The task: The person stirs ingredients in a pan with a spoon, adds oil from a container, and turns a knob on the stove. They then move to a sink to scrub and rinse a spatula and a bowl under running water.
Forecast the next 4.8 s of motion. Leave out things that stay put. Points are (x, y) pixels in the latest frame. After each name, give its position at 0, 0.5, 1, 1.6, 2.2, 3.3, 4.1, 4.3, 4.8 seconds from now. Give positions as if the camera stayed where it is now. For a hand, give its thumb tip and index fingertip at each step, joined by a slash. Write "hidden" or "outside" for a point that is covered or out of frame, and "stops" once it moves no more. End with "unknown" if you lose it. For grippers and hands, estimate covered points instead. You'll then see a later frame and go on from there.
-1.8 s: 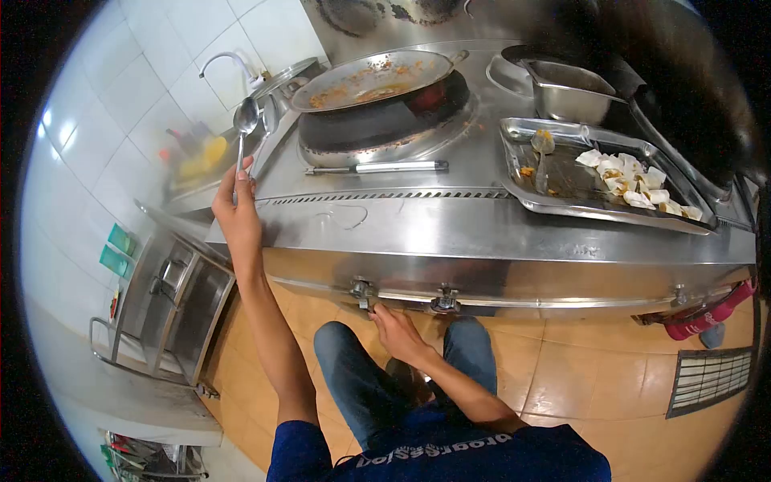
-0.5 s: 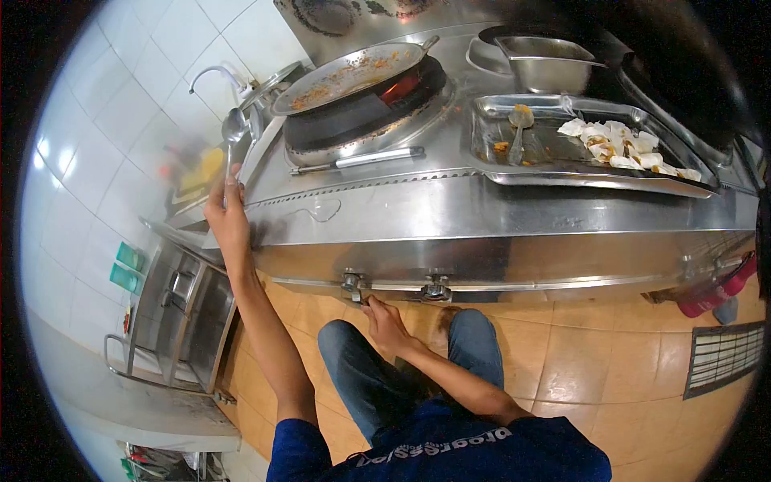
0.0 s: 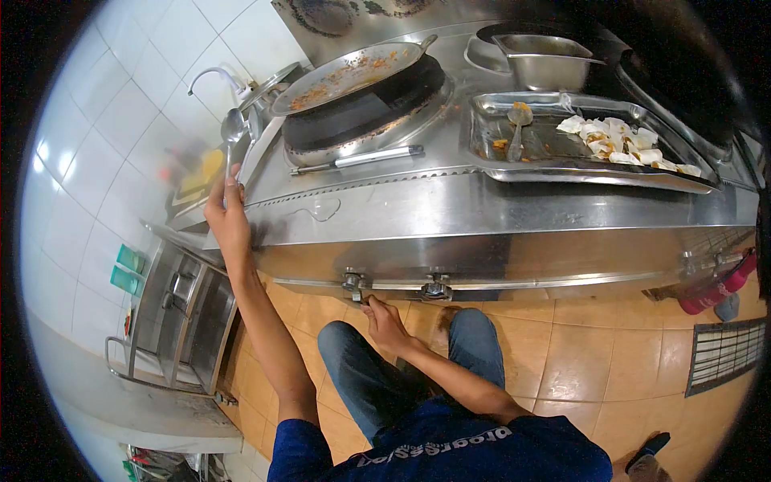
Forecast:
metal spoon: (235, 135) (235, 137) (234, 137) (235, 141) (236, 142) (234, 144) (235, 142) (247, 148) (250, 148)

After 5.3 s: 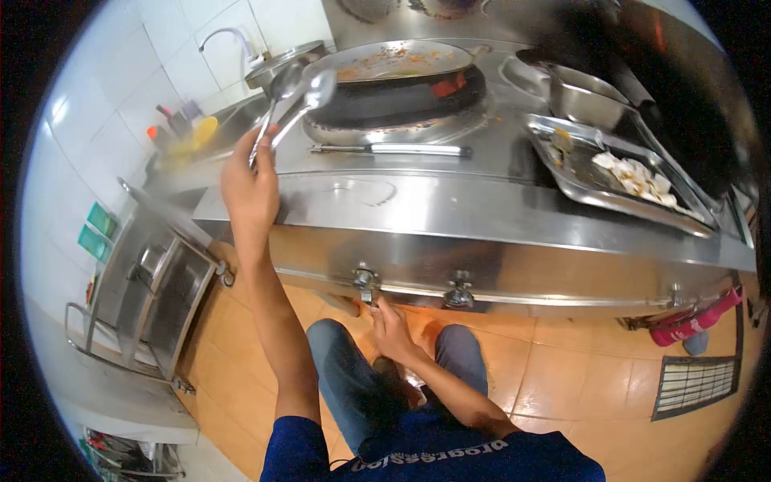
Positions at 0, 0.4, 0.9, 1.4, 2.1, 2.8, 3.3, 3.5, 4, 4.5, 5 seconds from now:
metal spoon: (272, 106) (294, 106) (210, 97) (239, 82) (296, 46) (258, 70) (302, 122) (303, 136) (262, 124) (258, 77) (243, 83)
metal spoon: (302, 110) (314, 117) (218, 95) (249, 78) (412, 14) (391, 34) (344, 106) (327, 127) (290, 106) (411, 50) (420, 54)
left hand: (262, 135)/(267, 125) (269, 147)/(276, 138) (191, 112)/(209, 113) (228, 94)/(239, 94) (276, 55)/(281, 58) (236, 84)/(242, 83) (267, 134)/(279, 137) (277, 150)/(283, 153) (233, 143)/(246, 138) (235, 92)/(243, 89) (221, 95)/(229, 96)
right hand: (373, 307)/(377, 310) (377, 317)/(384, 307) (213, 255)/(228, 294) (408, 44)/(405, 58) (419, 17)/(414, 26) (415, 24)/(420, 28) (315, 116)/(322, 131) (292, 140)/(306, 153) (279, 109)/(294, 124) (430, 46)/(435, 50) (440, 53)/(444, 55)

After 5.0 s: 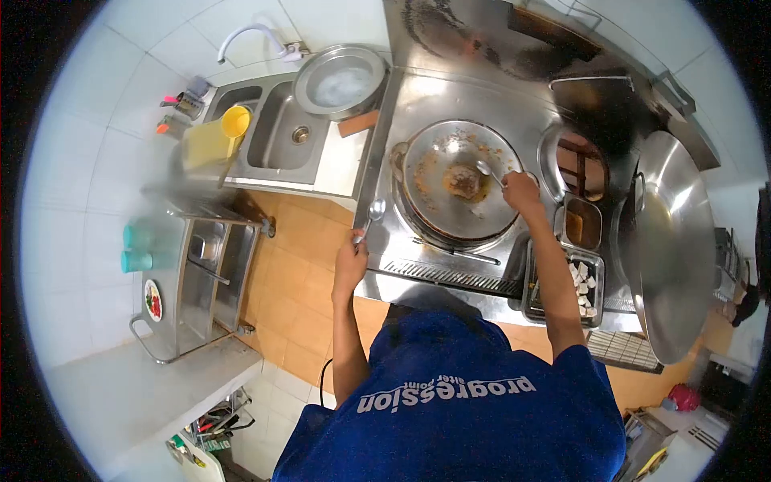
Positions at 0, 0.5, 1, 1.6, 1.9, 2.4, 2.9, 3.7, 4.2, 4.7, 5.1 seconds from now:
metal spoon: (371, 221) (367, 224) (373, 221) (403, 241) (401, 243) (382, 245) (385, 241) (392, 256) (397, 254) (396, 257) (394, 250)
metal spoon: (492, 175) (459, 197) (458, 219) (468, 229) (450, 224) (470, 197) (474, 192) (427, 274) (417, 260) (408, 260) (403, 257)
left hand: (362, 240)/(362, 232) (356, 243)/(357, 236) (363, 241)/(364, 234) (383, 253)/(383, 251) (379, 255)/(382, 251) (364, 263)/(365, 261) (366, 258)/(367, 253) (392, 275)/(389, 270) (395, 273)/(391, 266) (379, 269)/(373, 264) (255, 226)/(260, 227)
right hand: (506, 189)/(508, 185) (476, 206)/(471, 201) (476, 232)/(470, 226) (481, 250)/(480, 241) (472, 240)/(470, 231) (477, 210)/(479, 208) (488, 206)/(487, 200) (439, 295)/(439, 289) (419, 279)/(422, 271) (406, 270)/(412, 268) (255, 227)/(258, 224)

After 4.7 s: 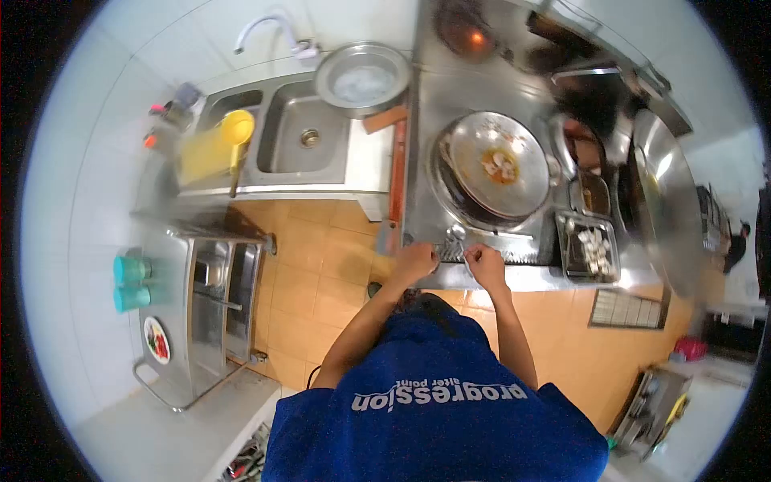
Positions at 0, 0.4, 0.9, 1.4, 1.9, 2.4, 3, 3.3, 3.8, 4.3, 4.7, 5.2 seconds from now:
metal spatula with wooden handle: (234, 177) (234, 177) (232, 166) (240, 130) (234, 145) (275, 156) (285, 157) (286, 173) (271, 176) (273, 162) (277, 150) (271, 147)
left hand: (439, 257)/(430, 254) (299, 229)/(302, 230) (212, 217)/(216, 218) (209, 195)/(214, 195) (217, 199)/(221, 199) (256, 238)/(262, 240) (244, 234)/(249, 234) (242, 216)/(248, 215) (254, 202)/(262, 210) (270, 179)/(273, 191) (270, 168)/(266, 175) (262, 169)/(260, 178)
right hand: (469, 252)/(472, 250) (299, 230)/(299, 228) (233, 171)/(233, 179) (245, 162)/(258, 161) (254, 176)/(252, 188) (295, 190)/(303, 186) (295, 206)/(305, 206) (292, 214)/(298, 220) (280, 206)/(269, 218) (268, 204)/(276, 215) (329, 74)/(333, 73) (360, 99)/(370, 91)

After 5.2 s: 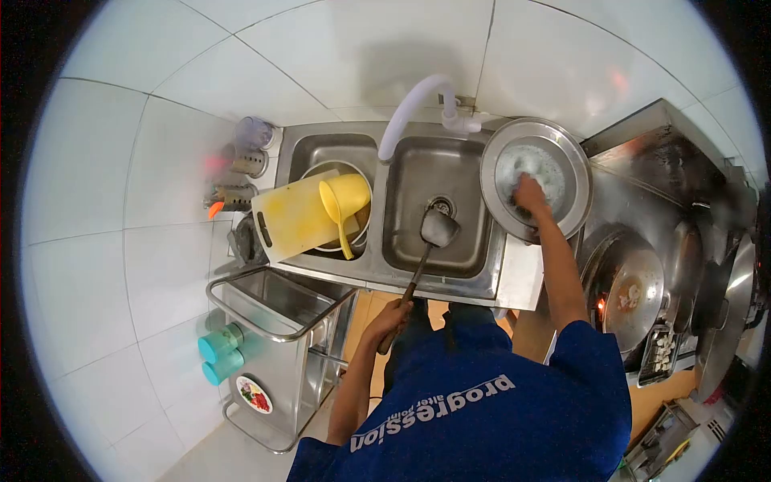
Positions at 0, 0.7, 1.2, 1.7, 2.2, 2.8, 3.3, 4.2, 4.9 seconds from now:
metal spatula with wooden handle: (420, 268) (400, 268) (403, 264) (395, 264) (402, 262) (402, 260) (397, 261) (387, 256) (402, 269)
dark green scouring pad: (518, 190) (519, 172) (421, 208) (418, 225) (419, 198) (412, 202) (424, 212) (445, 192) (421, 216)
left hand: (413, 300)/(409, 308) (392, 293)/(391, 300) (392, 290)/(393, 295) (385, 293)/(384, 301) (394, 292)/(393, 299) (395, 290)/(394, 297) (391, 291)/(389, 299) (379, 295)/(371, 286) (392, 304)/(383, 307)
right hand: (515, 186)/(524, 173) (516, 167)/(528, 158) (434, 216)/(424, 193) (422, 242)/(413, 226) (428, 213)/(422, 203) (421, 212)/(416, 206) (429, 225)/(424, 220) (463, 184)/(460, 174) (430, 215)/(426, 207)

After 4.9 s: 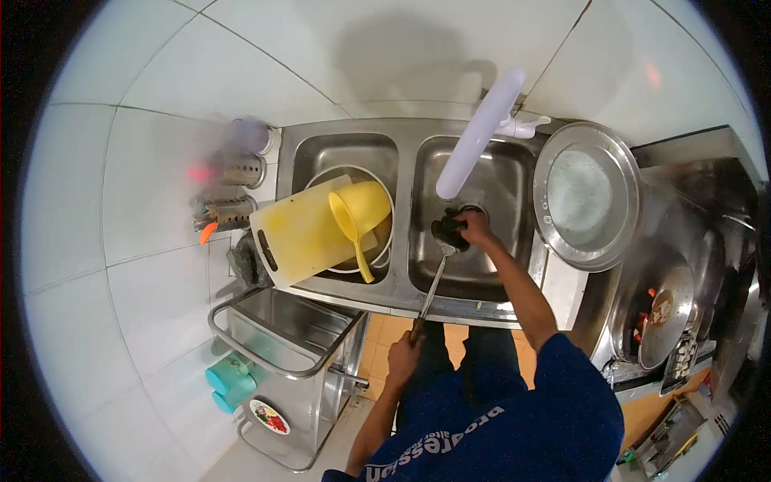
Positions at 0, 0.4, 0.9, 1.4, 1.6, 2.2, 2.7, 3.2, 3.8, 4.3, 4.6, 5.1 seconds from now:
metal spatula with wooden handle: (431, 293) (424, 297) (417, 292) (423, 263) (422, 270) (425, 286) (423, 282) (423, 293) (434, 284) (439, 288) (446, 297) (456, 290)
dark green scouring pad: (451, 229) (436, 230) (489, 241) (497, 254) stops
white curved faucet spout: (492, 111) (492, 111) (492, 111) (492, 111) (492, 111) (492, 111) (492, 96) (517, 116) (492, 104) stops
small white faucet handle: (540, 123) (540, 123) (540, 123) (537, 129) (531, 148) stops
left hand: (422, 334)/(412, 336) (420, 336)/(411, 337) (415, 342)/(408, 345) (415, 318)/(406, 319) (418, 325)/(410, 327) (417, 331)/(405, 325) (411, 331)/(399, 325) (402, 356)/(390, 347) (422, 348)/(409, 341) (416, 350)/(407, 336) (442, 364)/(428, 354) (445, 326)/(457, 329)
right hand: (459, 227)/(454, 217) (437, 229)/(433, 218) (489, 235)/(491, 224) (555, 121)/(539, 127) (516, 167)/(504, 170) (431, 218)/(439, 209) (473, 181)/(457, 166) (499, 184)/(465, 188) (431, 187)/(433, 179) (448, 216)/(456, 203) (450, 203)/(462, 199) (478, 210)/(457, 215)

